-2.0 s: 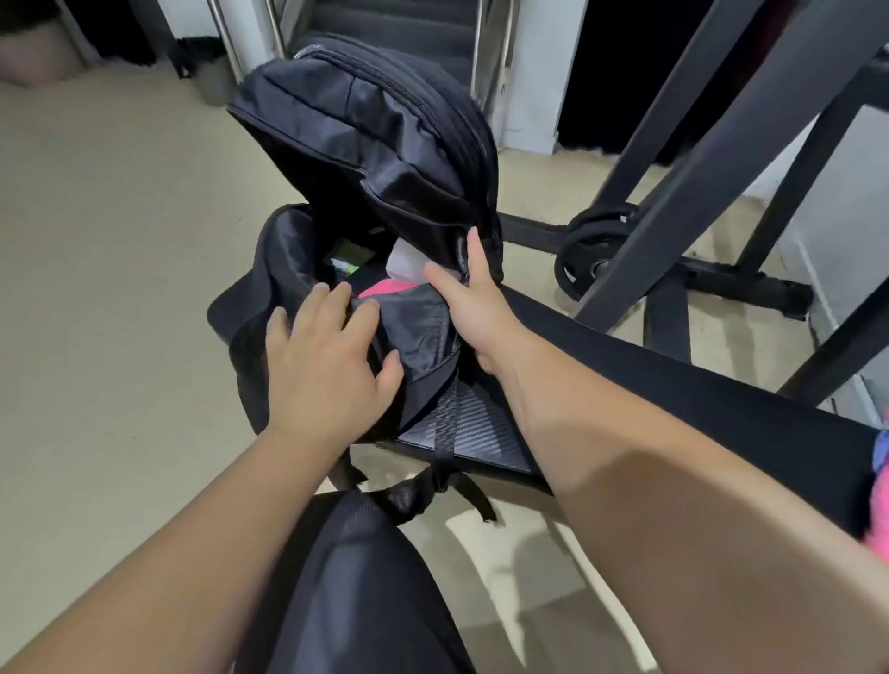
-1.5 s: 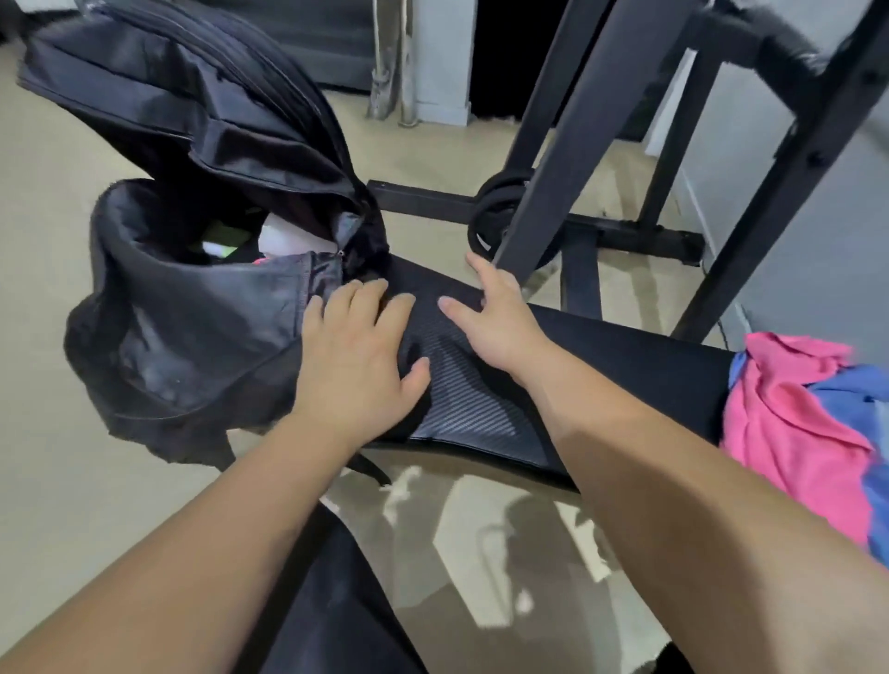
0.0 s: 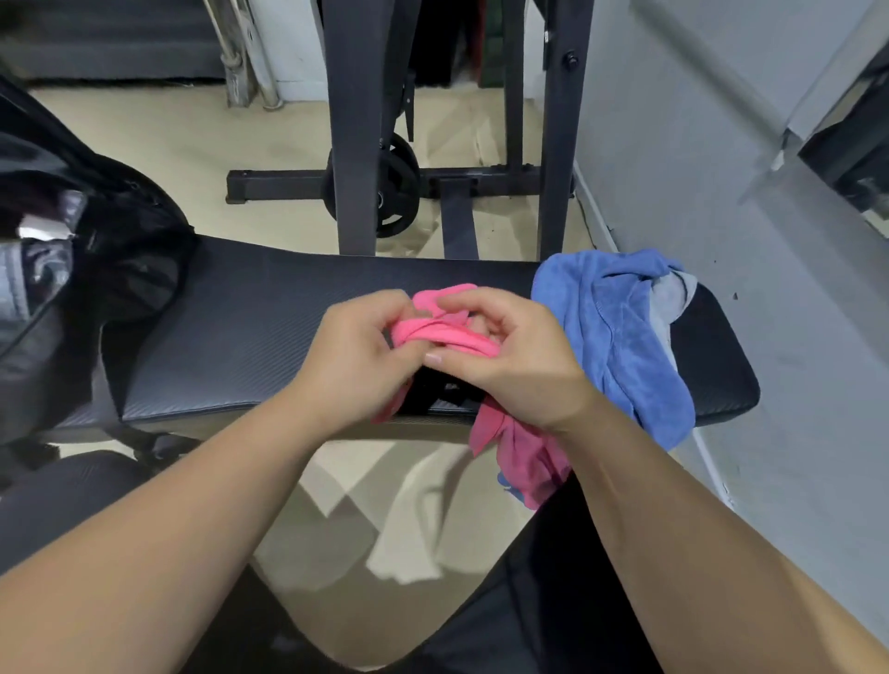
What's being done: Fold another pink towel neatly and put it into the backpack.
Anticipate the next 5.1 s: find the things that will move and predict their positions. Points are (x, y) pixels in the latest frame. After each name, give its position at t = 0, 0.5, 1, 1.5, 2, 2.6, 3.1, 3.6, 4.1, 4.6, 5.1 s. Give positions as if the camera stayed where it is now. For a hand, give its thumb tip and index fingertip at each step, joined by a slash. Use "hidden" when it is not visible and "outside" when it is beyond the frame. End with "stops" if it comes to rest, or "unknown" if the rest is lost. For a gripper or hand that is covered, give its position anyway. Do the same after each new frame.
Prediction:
pink towel: (472, 375) (317, 417) (357, 385) (386, 350) (375, 335) (373, 340) (358, 330) (341, 327) (340, 323) (335, 325) (322, 324)
left hand: (425, 339)/(415, 348) (239, 319)/(204, 332) (231, 318)/(203, 347) (281, 239)/(264, 254) (392, 302)/(376, 265) (388, 309)/(355, 272) (199, 332)/(192, 326) (208, 358)/(197, 347) (213, 349)/(212, 308) (203, 340)/(204, 348) (167, 364)/(158, 329)
right hand: (427, 355)/(429, 315) (430, 386)/(472, 404) (493, 307)/(509, 331) (474, 253)/(497, 265) (421, 289)/(458, 262) (434, 300)/(473, 262) (311, 323)/(325, 279) (235, 330)/(239, 300) (213, 324)/(229, 299) (253, 266)/(255, 254) (238, 242)/(242, 227)

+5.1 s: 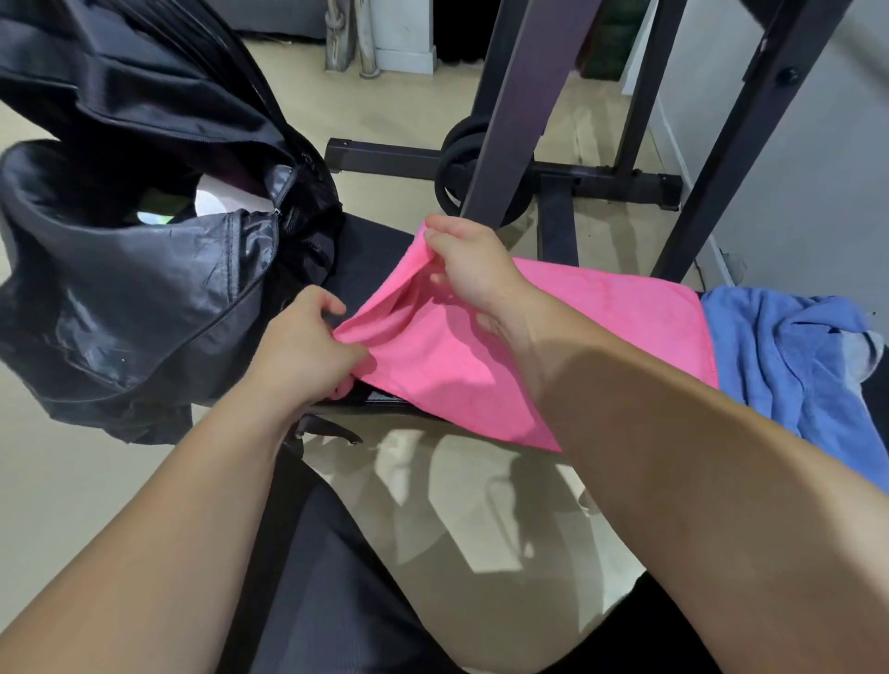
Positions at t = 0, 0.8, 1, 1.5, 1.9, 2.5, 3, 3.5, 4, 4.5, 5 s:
pink towel: (521, 341) (515, 346) (507, 347) (504, 346) (557, 342) (572, 345) (575, 359) (507, 349) (465, 344) stops
left hand: (355, 356)/(348, 320) (371, 354)/(333, 349) (342, 331)/(324, 364) (363, 233)/(348, 265) (604, 387)/(571, 361) (592, 408)/(591, 398) (596, 365)/(561, 323) (503, 373)/(465, 309) (485, 370)/(458, 350) (516, 451)/(512, 410) (513, 403)/(511, 399)
right hand: (431, 238)/(426, 221) (420, 236)/(428, 221) (406, 233)/(414, 218) (422, 222)/(425, 186) (582, 268)/(581, 239) (602, 277)/(599, 249) (604, 324)/(624, 285) (512, 346)/(539, 300) (523, 319)/(548, 290) (521, 333)/(525, 294) (529, 294)/(541, 257)

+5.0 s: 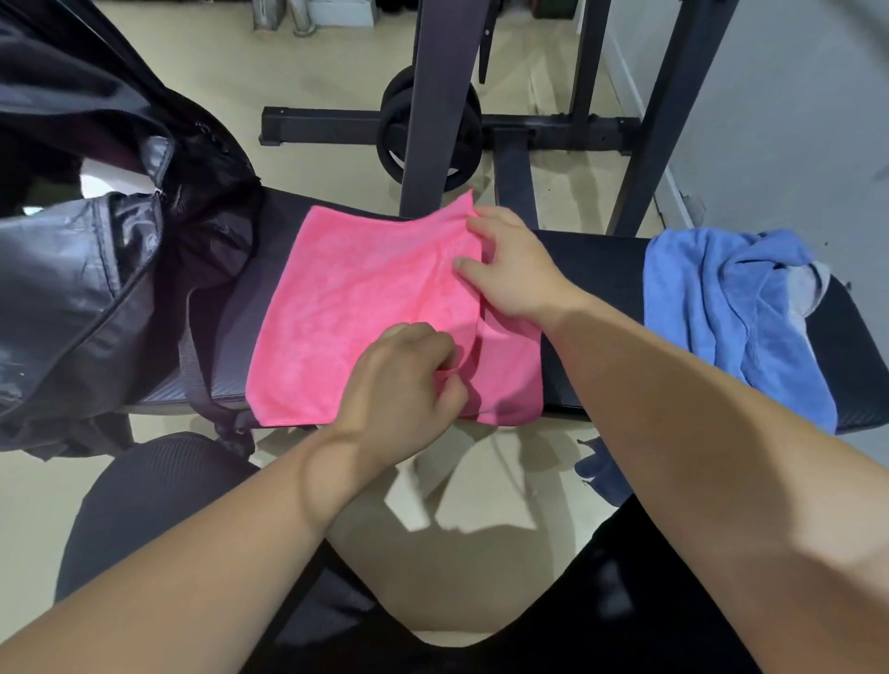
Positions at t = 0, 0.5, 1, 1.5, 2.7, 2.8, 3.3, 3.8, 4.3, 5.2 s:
pink towel: (396, 317) (421, 314) (423, 315) (454, 351) (461, 364) (464, 350) (453, 240) (447, 265) (462, 327) (432, 282)
left hand: (444, 377)/(438, 374) (520, 405)/(516, 405) (463, 338)/(418, 293) (458, 376)/(411, 349) (370, 313)/(368, 301) (363, 302)/(365, 287) (355, 175)/(374, 168) (355, 242)/(353, 244) (364, 284)/(356, 285) (345, 291)/(342, 283)
right hand: (460, 259)/(472, 217) (518, 288)/(526, 273) (460, 330)/(476, 273) (508, 337)/(530, 336) (557, 314)/(566, 310) (567, 301)/(572, 295) (587, 180)/(568, 175) (522, 253)/(528, 255) (546, 256)/(568, 267) (519, 266)/(518, 261)

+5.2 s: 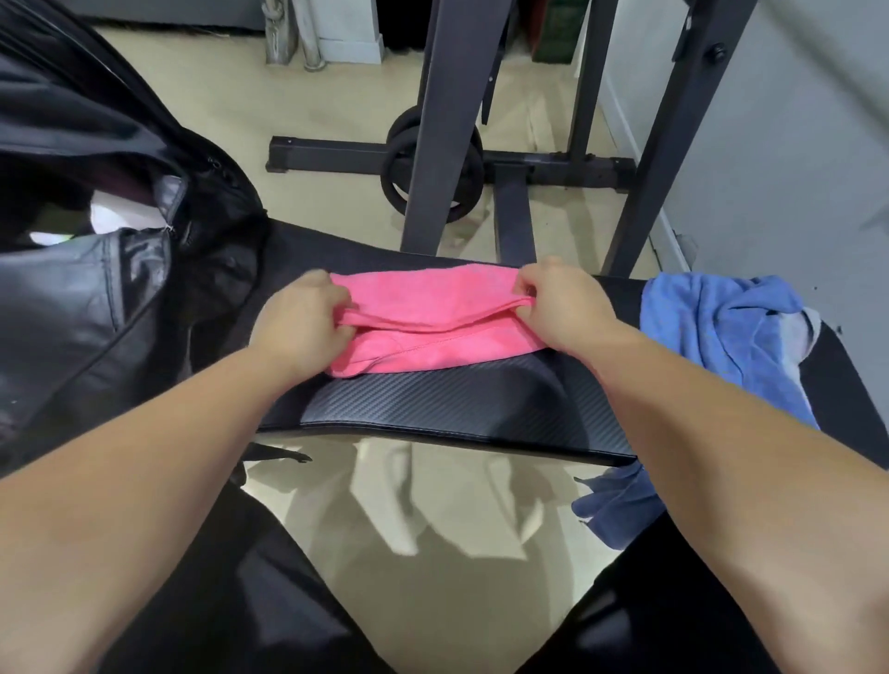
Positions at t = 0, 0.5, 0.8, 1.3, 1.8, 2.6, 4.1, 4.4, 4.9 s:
pink towel: (433, 318) (438, 327) (437, 328) (440, 353) (441, 351) (432, 361) (445, 366) (450, 354) (511, 359)
left hand: (347, 325)/(344, 316) (387, 370)/(344, 361) (346, 376)/(359, 355) (372, 371)/(336, 384) (336, 326)/(330, 333) (391, 342)/(371, 322) (331, 347)/(318, 331) (358, 301)/(330, 282) (570, 341)/(554, 326)
right hand: (518, 304)/(518, 299) (513, 346)/(554, 339) (530, 352)/(535, 298) (531, 393)/(572, 398) (546, 321)/(534, 311) (453, 325)/(465, 295) (397, 375)/(432, 313) (427, 333)/(464, 286) (583, 331)/(577, 321)

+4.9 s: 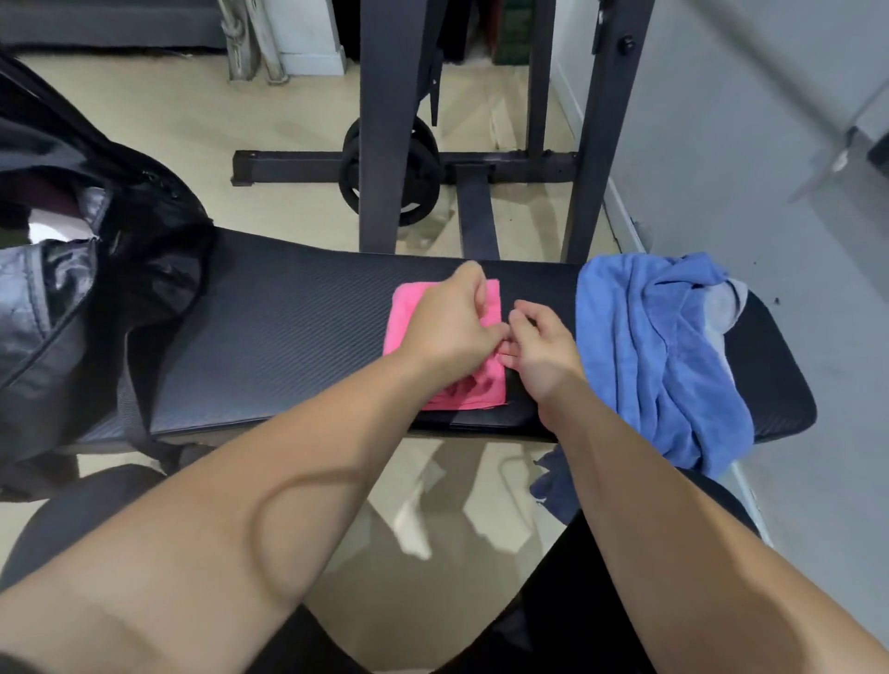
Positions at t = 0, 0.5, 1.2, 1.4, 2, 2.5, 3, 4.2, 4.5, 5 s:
pink towel: (444, 345) (448, 350) (448, 354) (447, 357) (417, 382) (417, 382) (416, 351) (409, 360) (406, 358) (290, 302)
left hand: (496, 323)/(476, 309) (452, 336)/(428, 293) (474, 372)/(428, 306) (443, 375)/(406, 308) (399, 404)/(380, 314) (382, 372)/(384, 342) (411, 400)/(388, 320) (396, 329)/(378, 286) (397, 325)/(379, 282) (189, 310)/(128, 249)
right hand: (512, 314)/(510, 305) (493, 334)/(493, 313) (463, 349)/(464, 305) (454, 365)/(480, 321) (432, 375)/(423, 301) (435, 366)/(443, 335) (425, 392)/(437, 324) (416, 327)/(429, 288) (409, 334)/(412, 309) (287, 309)/(304, 275)

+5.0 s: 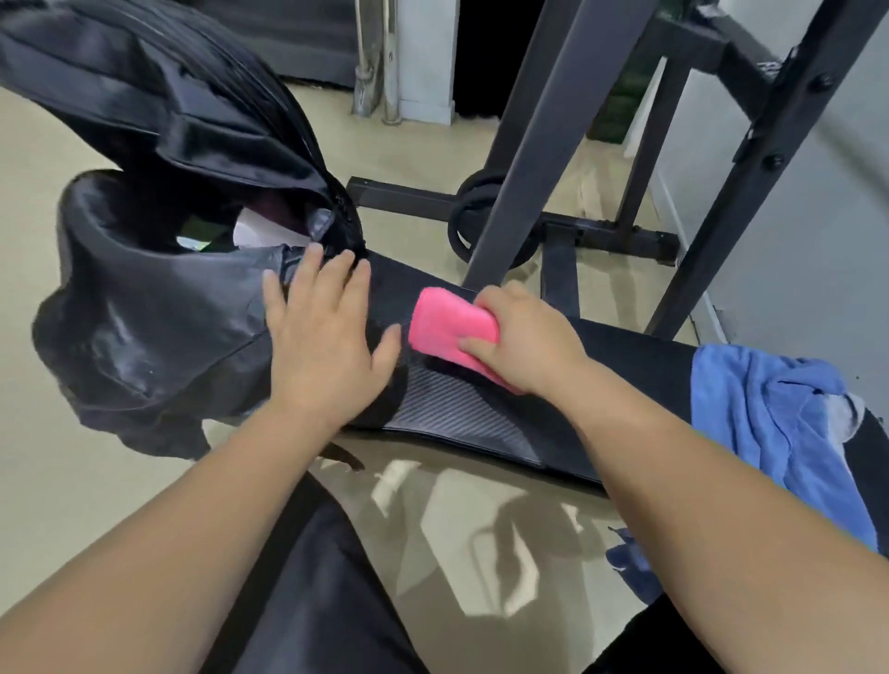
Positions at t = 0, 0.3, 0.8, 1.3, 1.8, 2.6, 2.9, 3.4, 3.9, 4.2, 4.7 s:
pink towel: (458, 333) (314, 247) (254, 202) (429, 174) (663, 221) (595, 344) (552, 324) (559, 327) (568, 326) (563, 323) (580, 328)
black backpack: (187, 229) (187, 229) (203, 237) (345, 250) (518, 295) (540, 319) (541, 321) (543, 332) stops
left hand: (390, 326)/(355, 267) (265, 307)/(212, 251) (267, 335)/(245, 327) (437, 372)/(427, 336) (632, 517)/(619, 414) (576, 513)/(594, 423) (549, 510)/(591, 423) (535, 498)/(589, 427) (538, 502)/(588, 427) (538, 502)/(589, 432) (541, 490)/(586, 426)
right hand: (459, 340)/(473, 312) (314, 257)/(331, 230) (264, 196)/(282, 181) (443, 158)/(462, 163) (681, 204)/(698, 214) (604, 327)/(588, 301) (572, 302)/(568, 300) (534, 384)/(532, 325) (562, 391)/(564, 330) (546, 400)/(557, 337) (726, 333)/(721, 321)

